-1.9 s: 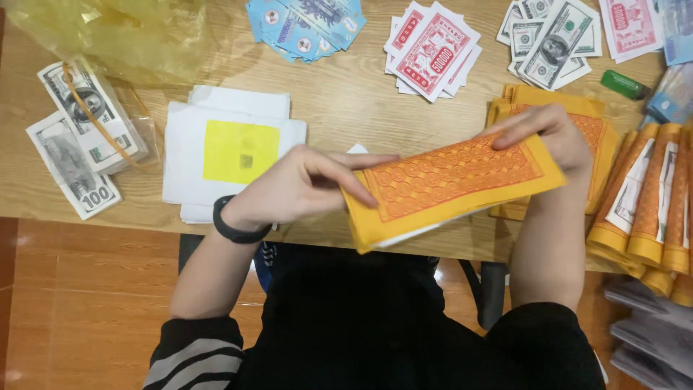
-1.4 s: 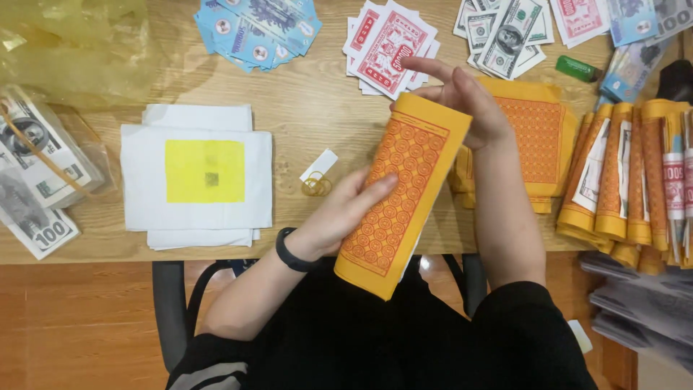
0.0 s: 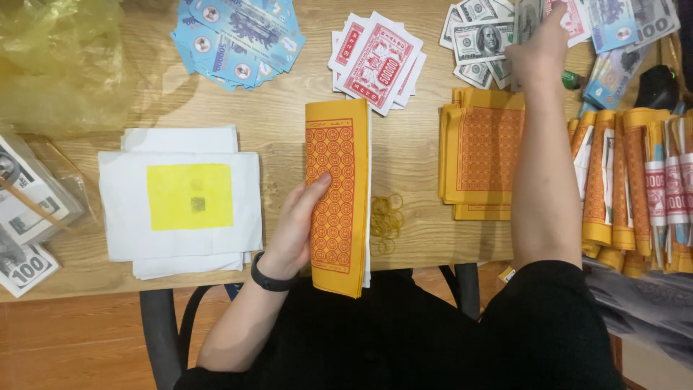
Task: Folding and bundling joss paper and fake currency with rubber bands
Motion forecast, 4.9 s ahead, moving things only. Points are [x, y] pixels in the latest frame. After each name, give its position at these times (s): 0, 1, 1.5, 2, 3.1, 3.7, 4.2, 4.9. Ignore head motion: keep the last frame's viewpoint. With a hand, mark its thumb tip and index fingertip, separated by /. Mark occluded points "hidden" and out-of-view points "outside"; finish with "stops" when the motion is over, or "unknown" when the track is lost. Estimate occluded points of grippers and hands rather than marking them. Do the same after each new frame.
orange patterned joss paper with white inner sheets: [338, 197] [361, 174] [279, 179] [270, 200] [297, 169] [276, 165] [279, 156] [342, 161]
fake 100-dollar bill: [527, 27] [351, 182] [233, 189] [190, 215] [243, 194] [223, 182] [233, 160] [326, 177]
blue fake banknote: [249, 28] [249, 28] [249, 28] [233, 45] [328, 202] [314, 198] [330, 179] hidden
red and white 500000 joss note: [379, 63] [379, 63] [379, 63] [379, 63] [379, 63] [373, 74] [373, 53] [373, 163]
left hand: [329, 180]/[341, 173] [340, 160]/[357, 153] [268, 183]/[274, 169] [253, 202]/[260, 183] [278, 171]/[281, 145] [263, 174]/[265, 143] [270, 162]/[266, 134] [323, 171]/[312, 131]
right hand: [522, 54]/[551, 13] [364, 181]/[348, 181] [285, 62]/[267, 61] [262, 36]/[243, 14] [300, 174]/[300, 151] [370, 78]/[352, 49] [360, 62]/[387, 45] [360, 191]/[339, 183]

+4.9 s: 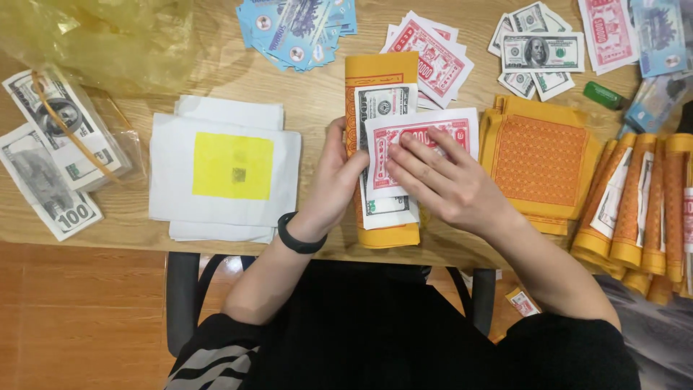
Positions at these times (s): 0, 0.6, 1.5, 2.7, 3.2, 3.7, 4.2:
orange patterned joss paper with white inner sheets: [384, 149] [368, 126] [344, 115] [420, 230] [421, 184] [404, 132] [404, 163]
fake 100-dollar bill: [387, 152] [372, 135] [347, 130] [415, 235] [419, 193] hidden hidden
red and white 500000 joss note: [422, 149] [398, 127] [355, 138] [415, 246] [411, 209] [420, 181] [431, 147]
yellow rubber band: hidden hidden [408, 186] hidden hidden hidden [434, 174]
left hand: [365, 157]/[359, 117] [358, 127]/[346, 100] [324, 122]/[332, 102] [412, 217]/[422, 209] [405, 194]/[409, 173] [432, 172]/[420, 168] [405, 247]/[435, 187]
right hand: [407, 175]/[387, 165] [413, 214]/[415, 141] [410, 172]/[407, 163] [431, 213]/[420, 189] [417, 196]/[470, 134] [416, 158]/[452, 114] [413, 171]/[425, 155]

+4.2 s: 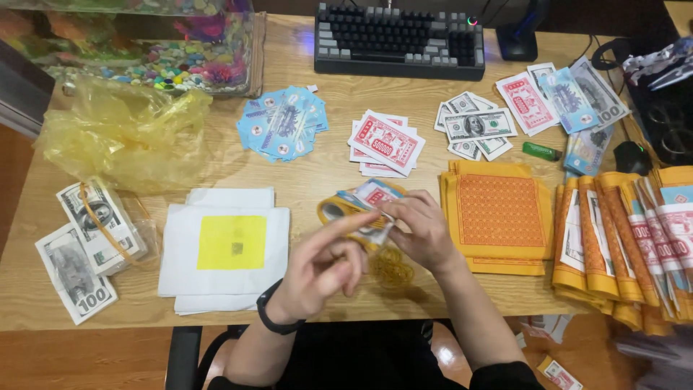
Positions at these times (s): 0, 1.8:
left hand: [354, 272]/[376, 225] [410, 249]/[421, 227]

